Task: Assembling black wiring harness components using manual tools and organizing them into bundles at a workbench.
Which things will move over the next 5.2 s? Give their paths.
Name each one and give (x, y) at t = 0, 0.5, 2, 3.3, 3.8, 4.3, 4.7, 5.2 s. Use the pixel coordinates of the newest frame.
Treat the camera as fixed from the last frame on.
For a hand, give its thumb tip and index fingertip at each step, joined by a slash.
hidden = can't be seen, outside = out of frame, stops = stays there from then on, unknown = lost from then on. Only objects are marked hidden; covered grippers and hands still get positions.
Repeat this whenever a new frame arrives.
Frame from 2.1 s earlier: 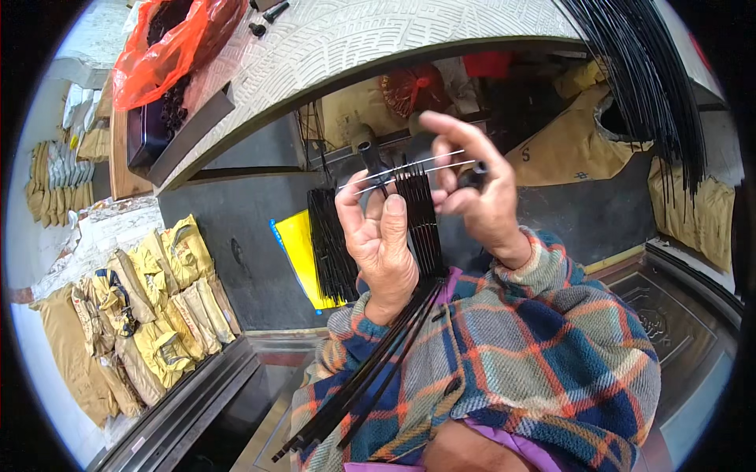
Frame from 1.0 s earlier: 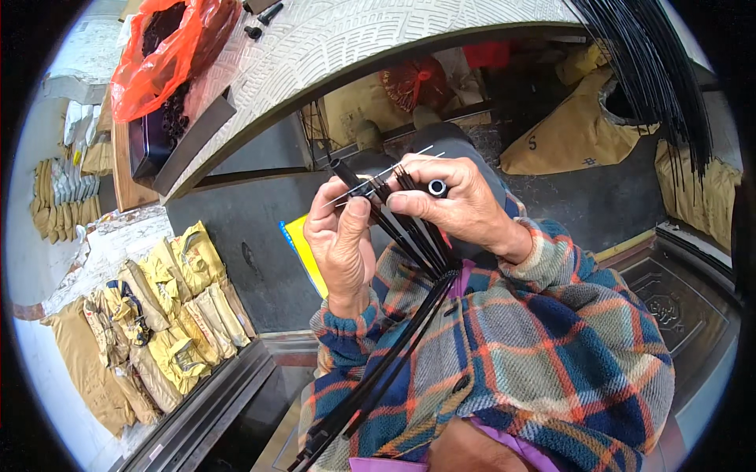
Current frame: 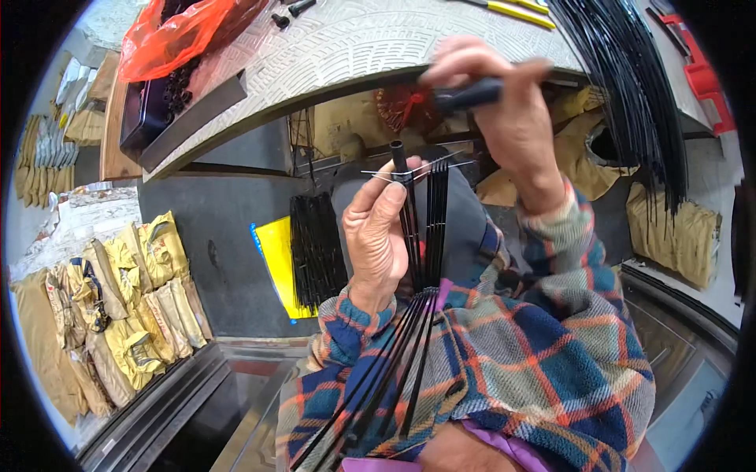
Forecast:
bundle of black ribs threaded on wire: (426, 293) (420, 297) (433, 296) (431, 293) (407, 281) (347, 240) (322, 263) (325, 263)
black plastic outer sleeve: (469, 96) (385, 125) (326, 156) (310, 168) (328, 165) (285, 182) (259, 220) (258, 220)
left hand: (399, 191)/(394, 156) (400, 194)/(399, 165) (339, 208)/(350, 177) (329, 210)/(342, 177) (306, 223)/(345, 175) (320, 219)/(300, 194) (295, 249)/(281, 228) (285, 246)/(281, 220)
right hand: (526, 70)/(433, 69) (377, 141)/(354, 112) (388, 207)/(383, 208) (365, 211)/(358, 199) (376, 222)/(360, 217) (350, 224)/(359, 198) (322, 242)/(326, 228) (329, 257)/(334, 236)

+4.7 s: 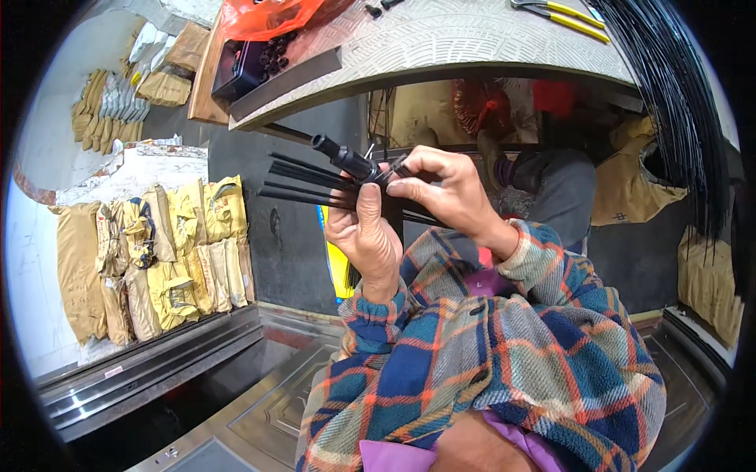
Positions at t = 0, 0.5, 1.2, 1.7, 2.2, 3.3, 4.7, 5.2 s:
bundle of black ribs threaded on wire: (390, 208) (393, 207) (394, 208) (388, 206) (390, 211) (387, 212) (435, 229) (408, 211)
black plastic outer sleeve: (344, 157) (342, 158) (345, 167) (342, 167) (343, 176) (378, 196) (455, 226) (429, 213)
yellow-handled cutting pliers: (555, 14) (555, 14) (555, 14) (555, 14) (555, 14) (555, 14) (517, 198) (510, 181)
left hand: (370, 186)/(361, 169) (362, 183)/(362, 165) (369, 192)/(373, 169) (356, 193)/(368, 171) (355, 203)/(370, 175) (414, 190)/(395, 175) (473, 238)/(466, 212) (466, 209)/(445, 197)
right hand: (393, 191)/(398, 181) (397, 203)/(405, 187) (395, 196)/(399, 186) (394, 206)/(401, 192) (395, 204)/(396, 196) (418, 203)/(404, 176) (568, 180)/(534, 150) (529, 167)/(506, 141)

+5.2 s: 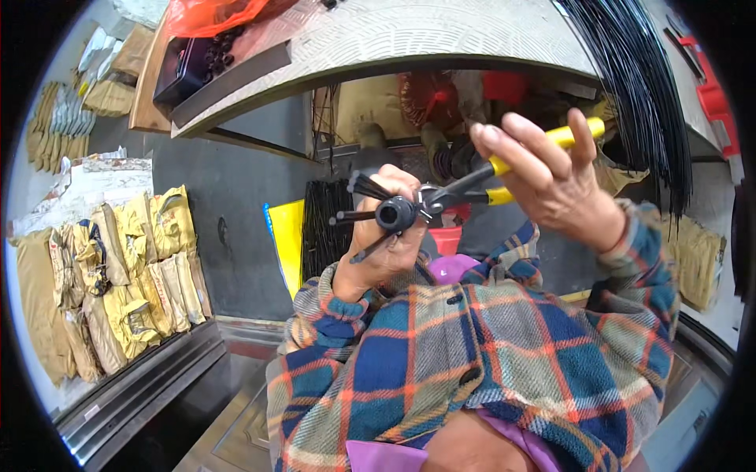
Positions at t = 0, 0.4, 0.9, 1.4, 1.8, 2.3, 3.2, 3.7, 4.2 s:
bundle of black ribs threaded on wire: (372, 212) (383, 205) (400, 267) (374, 253) (375, 248) (366, 228) (334, 232) (322, 225) (320, 258)
black plastic outer sleeve: (395, 214) (403, 202) (426, 250) (403, 234) (404, 233) (379, 209) (328, 218) (323, 211) (341, 242)
yellow-handled cutting pliers: (490, 179) (478, 197) (506, 257) (497, 231) (499, 221) (461, 187) (436, 152) (458, 190) (479, 224)
left hand: (433, 207)/(411, 196) (432, 200)/(413, 193) (451, 283)/(468, 219) (446, 279)/(455, 218) (444, 279)/(450, 216) (440, 238)/(421, 183) (393, 205)/(329, 135) (406, 223)/(357, 140) (407, 271)/(405, 193)
right hand: (498, 161)/(476, 135) (496, 171)/(490, 164) (555, 289)/(504, 238) (534, 257)/(498, 211) (540, 255)/(507, 214) (504, 197)/(488, 176) (441, 138)/(405, 125) (470, 208)/(456, 192) (501, 252)/(466, 206)

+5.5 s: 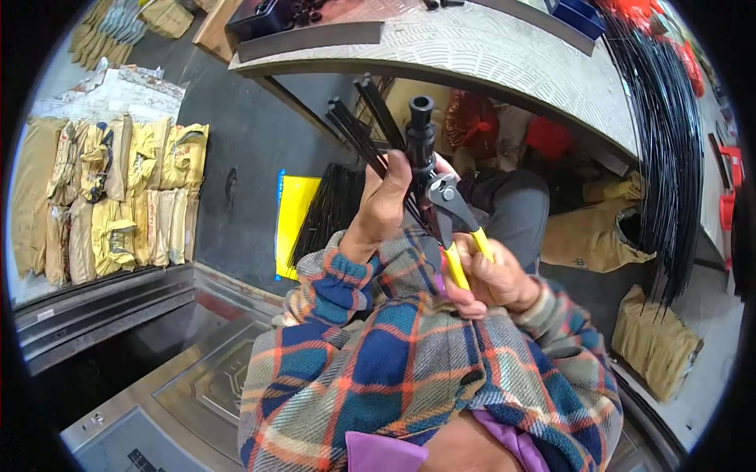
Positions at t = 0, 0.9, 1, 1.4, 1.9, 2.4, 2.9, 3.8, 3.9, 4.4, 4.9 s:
bundle of black ribs threaded on wire: (408, 189) (398, 196) (396, 198) (392, 200) (408, 181) (387, 160) (388, 161) (423, 234) (425, 241) (411, 243) (416, 246)
black plastic outer sleeve: (421, 132) (377, 152) (367, 154) (367, 162) (380, 152) (377, 146) (378, 144) (462, 214) (466, 219) (444, 230) (417, 225)
yellow-handled cutting pliers: (456, 230) (451, 202) (450, 202) (452, 202) (530, 2) outside outside (558, 205) (557, 212) (542, 209) (480, 203)
left hand: (389, 154)/(444, 168) (377, 179)/(420, 167) (369, 180)/(415, 168) (386, 189)/(412, 167) (372, 158)/(411, 153) (375, 149)/(407, 147) (374, 151)/(412, 147) (450, 236)/(480, 210) (453, 245)/(481, 219) (452, 257)/(473, 220) (425, 236)/(442, 222)
right hand: (486, 251)/(466, 266) (460, 231)/(465, 210) (465, 229)/(469, 207) (463, 228)/(468, 201) (508, 27)/(514, 25) outside outside (480, 214)/(485, 206) (480, 231)/(482, 223) (477, 242)/(475, 226) (464, 239)/(470, 211)

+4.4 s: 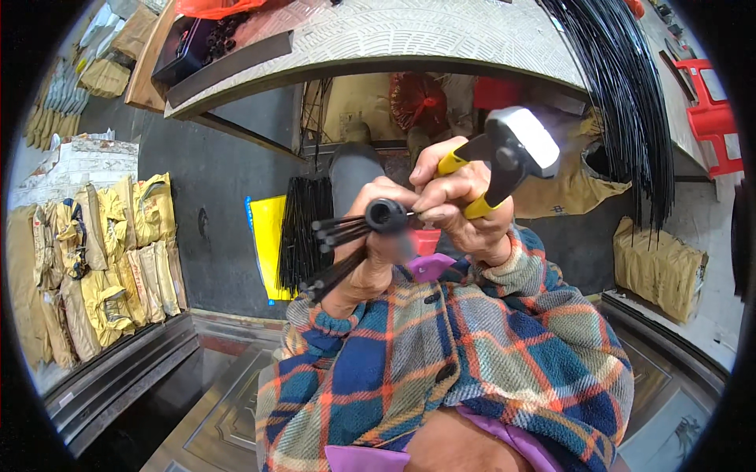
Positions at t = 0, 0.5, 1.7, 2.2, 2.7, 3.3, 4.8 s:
bundle of black ribs threaded on wire: (354, 238) (365, 240) (317, 223) (326, 212) (317, 214) (318, 218) (285, 264)
black plastic outer sleeve: (385, 217) (360, 218) (320, 188) (350, 180) (335, 183) (333, 189) (287, 256)
yellow-handled cutting pliers: (487, 169) (433, 179) (419, 177) (442, 180) (426, 171) (425, 185) (388, 216)
left hand: (393, 244)/(419, 199) (366, 229)/(390, 208) (321, 216)/(363, 183) (345, 213)/(385, 174) (339, 213)/(368, 168) (333, 215)/(376, 170) (347, 289)/(328, 229)
right hand: (423, 221)/(421, 205) (410, 221)/(411, 191) (417, 193)/(410, 174) (475, 176)/(452, 149) (472, 162)/(441, 128) (484, 192)/(452, 173) (418, 218)/(401, 197)

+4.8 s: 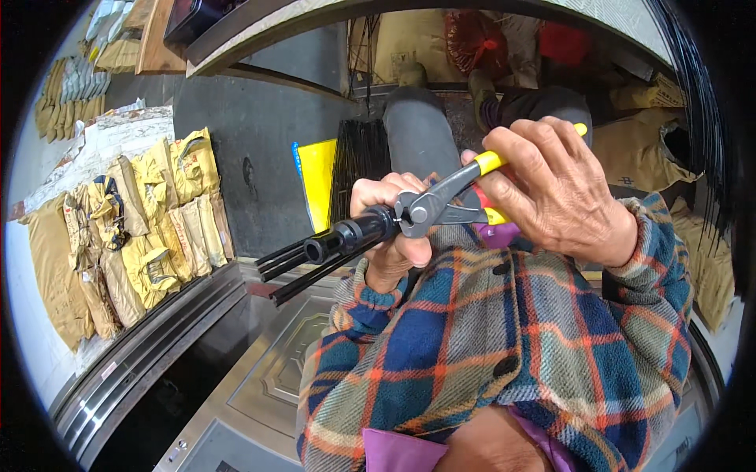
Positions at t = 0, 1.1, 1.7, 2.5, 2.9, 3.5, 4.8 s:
bundle of black ribs threaded on wire: (343, 248) (351, 265) (359, 238) (371, 177) (510, 152) (506, 144) (473, 134)
black plastic outer sleeve: (345, 237) (368, 233) (390, 204) (356, 156) (258, 139) hidden hidden
yellow-handled cutting pliers: (472, 189) (489, 188) (521, 189) outside stops
left hand: (421, 281)/(395, 200) (409, 267)/(416, 168) (378, 241)/(440, 180) (397, 183)/(380, 130) (226, 142)/(255, 122) (524, 164)/(524, 127) (496, 155)/(498, 125)
right hand: (504, 190)/(487, 165) (523, 192)/(506, 163) (576, 217)/(540, 200) outside (541, 205)/(514, 122) (481, 172)/(479, 146) (509, 96)/(495, 89)

